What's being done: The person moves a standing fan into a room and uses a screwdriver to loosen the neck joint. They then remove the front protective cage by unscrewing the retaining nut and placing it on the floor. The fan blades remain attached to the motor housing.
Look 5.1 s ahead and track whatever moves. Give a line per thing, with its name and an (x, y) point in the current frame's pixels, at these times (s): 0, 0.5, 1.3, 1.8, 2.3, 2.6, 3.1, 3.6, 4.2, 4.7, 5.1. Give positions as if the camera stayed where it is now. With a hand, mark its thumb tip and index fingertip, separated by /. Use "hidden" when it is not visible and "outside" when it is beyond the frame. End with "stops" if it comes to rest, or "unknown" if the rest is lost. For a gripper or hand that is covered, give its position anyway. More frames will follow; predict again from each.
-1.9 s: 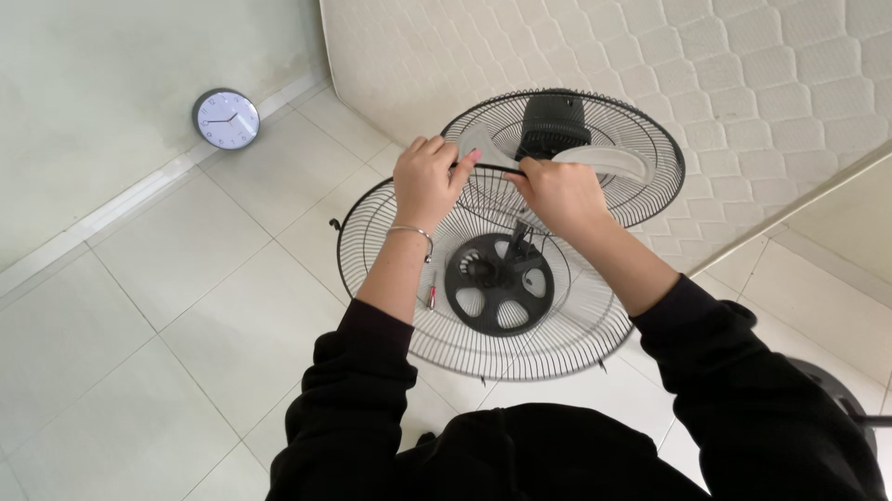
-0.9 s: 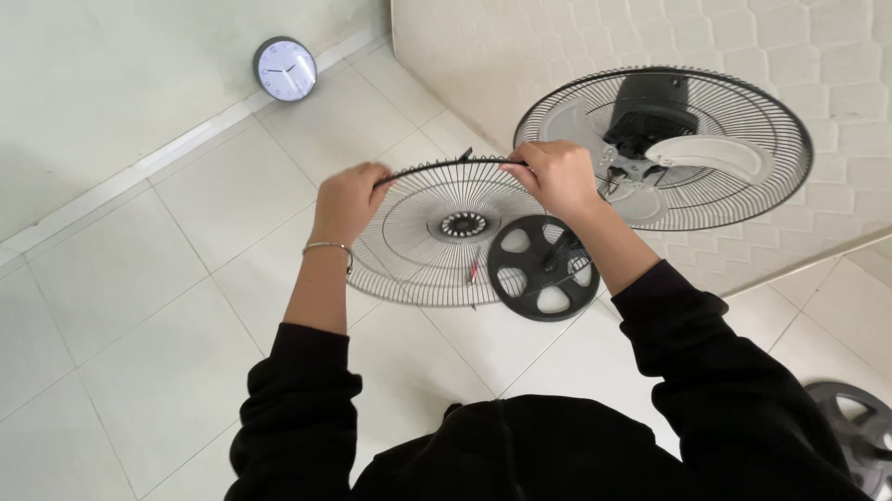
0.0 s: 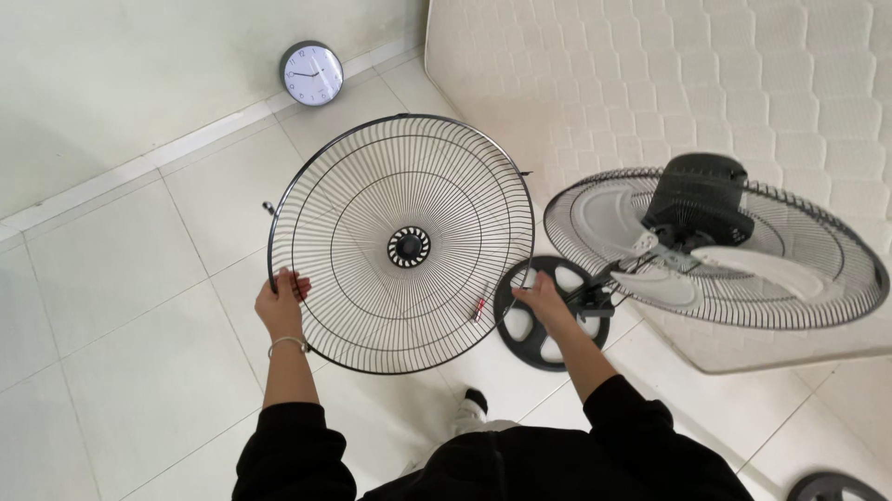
black wire front fan cage: (406, 246) (417, 228) (418, 207) (448, 220) (449, 241) (447, 244) (446, 241) (447, 238) (437, 236) (428, 246) (428, 246)
left hand: (283, 268)/(296, 274) (309, 269)/(325, 275) (334, 227)/(335, 227) (385, 251)/(379, 231) (404, 267)/(395, 255) (406, 269)/(393, 262) (411, 271)/(401, 264) (420, 271)/(411, 259) (450, 246)/(440, 236) (455, 265)/(450, 253) (461, 309)/(461, 290)
right hand: (515, 288)/(541, 271) (518, 287)/(527, 277) (490, 267)/(501, 251) (508, 265)/(515, 252) (501, 270)/(507, 259) (497, 268)/(504, 259) (492, 264)/(501, 254) (488, 260)/(495, 257) (476, 255)/(489, 243) (495, 272)/(497, 259) (487, 340)/(496, 321)

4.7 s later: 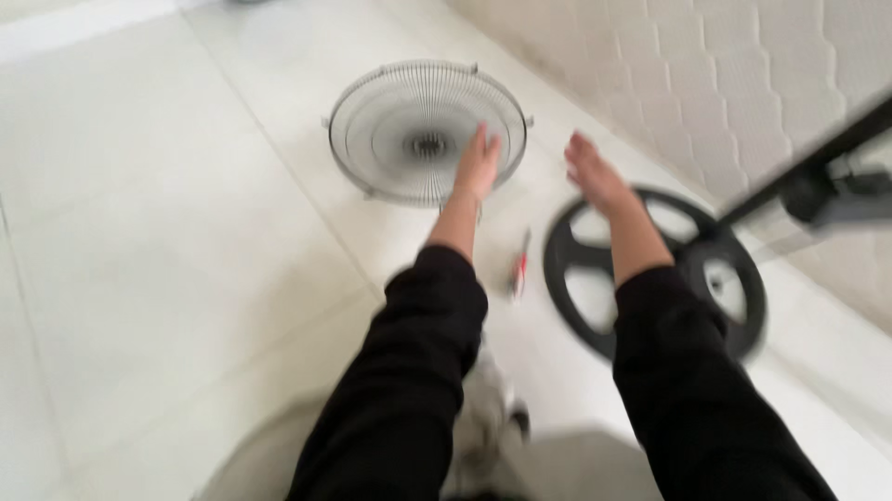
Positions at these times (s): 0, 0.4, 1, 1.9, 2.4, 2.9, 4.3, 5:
left hand: (493, 135)/(479, 122) (538, 171)/(529, 138) (549, 225)/(546, 178) (700, 132)/(706, 110) (613, 161)/(623, 147) (485, 221)/(479, 205) (694, 248)/(724, 204) (750, 405)/(791, 324)
right hand: (580, 142)/(573, 131) (618, 235)/(625, 199) (656, 267)/(649, 227) (730, 213)/(758, 182) (689, 212)/(697, 188) (546, 218)/(548, 208) (739, 248)/(701, 204) (795, 282)/(718, 224)

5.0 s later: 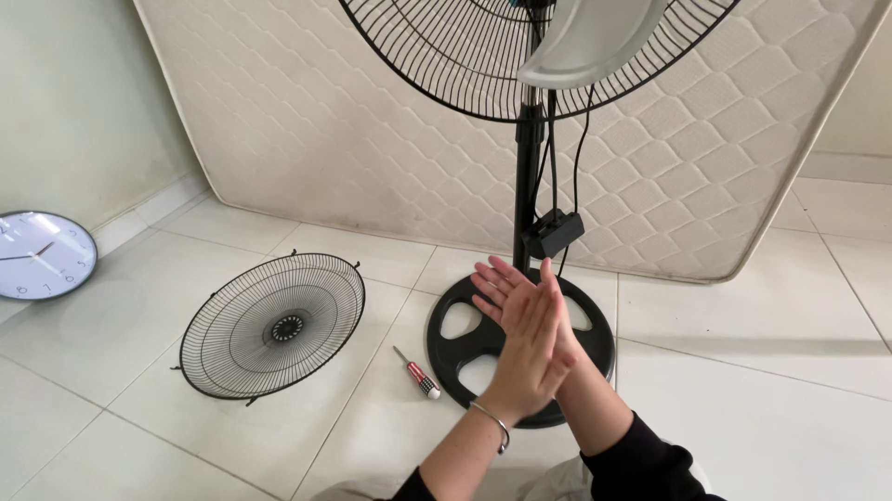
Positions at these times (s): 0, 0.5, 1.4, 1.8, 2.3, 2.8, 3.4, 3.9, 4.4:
black standing fan with silver blades: (530, 139) (530, 139) (530, 139) (530, 139) (530, 139) (530, 139) (530, 152) (540, 155) (539, 156)
left hand: (574, 353)/(556, 286) (490, 277)/(485, 247) (448, 313)/(457, 290) (381, 326)/(390, 306) (366, 324)/(371, 304) (390, 324)/(386, 303) (531, 149)/(508, 122) (541, 113)/(532, 105) (527, 118)/(513, 96)
right hand: (551, 262)/(493, 257) (499, 324)/(500, 275) (485, 309)/(481, 285) (433, 377)/(429, 342) (442, 415)/(427, 393) (453, 320)/(456, 298) (522, 180)/(544, 160) (526, 186)/(542, 170) (517, 164)/(530, 151)

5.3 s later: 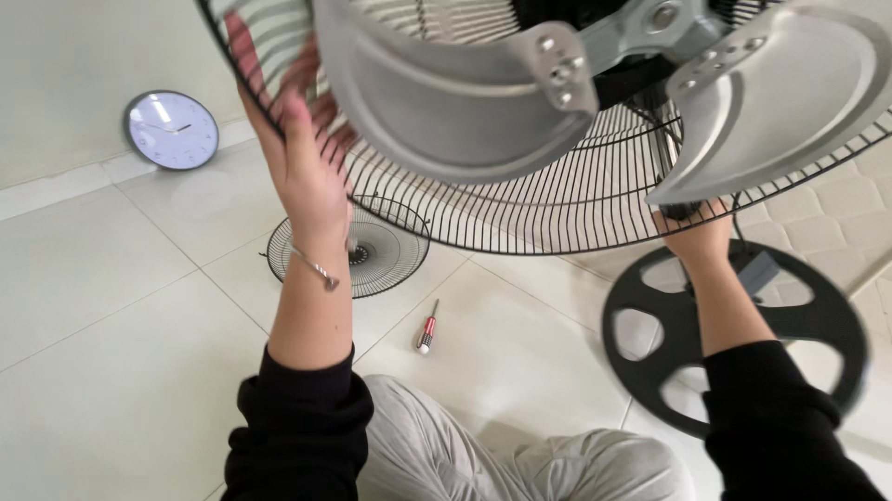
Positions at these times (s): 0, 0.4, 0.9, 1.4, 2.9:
black standing fan with silver blades: (669, 174) (677, 247) (642, 325) (628, 360) (649, 464)
left hand: (288, 94)/(251, 44) (317, 220)/(321, 200) (360, 292)/(357, 271) (394, 322)/(386, 306) (432, 327)/(441, 335)
right hand: (659, 213)/(680, 196) (704, 294)/(723, 255) (683, 378)/(682, 349) (685, 431)/(685, 398) outside

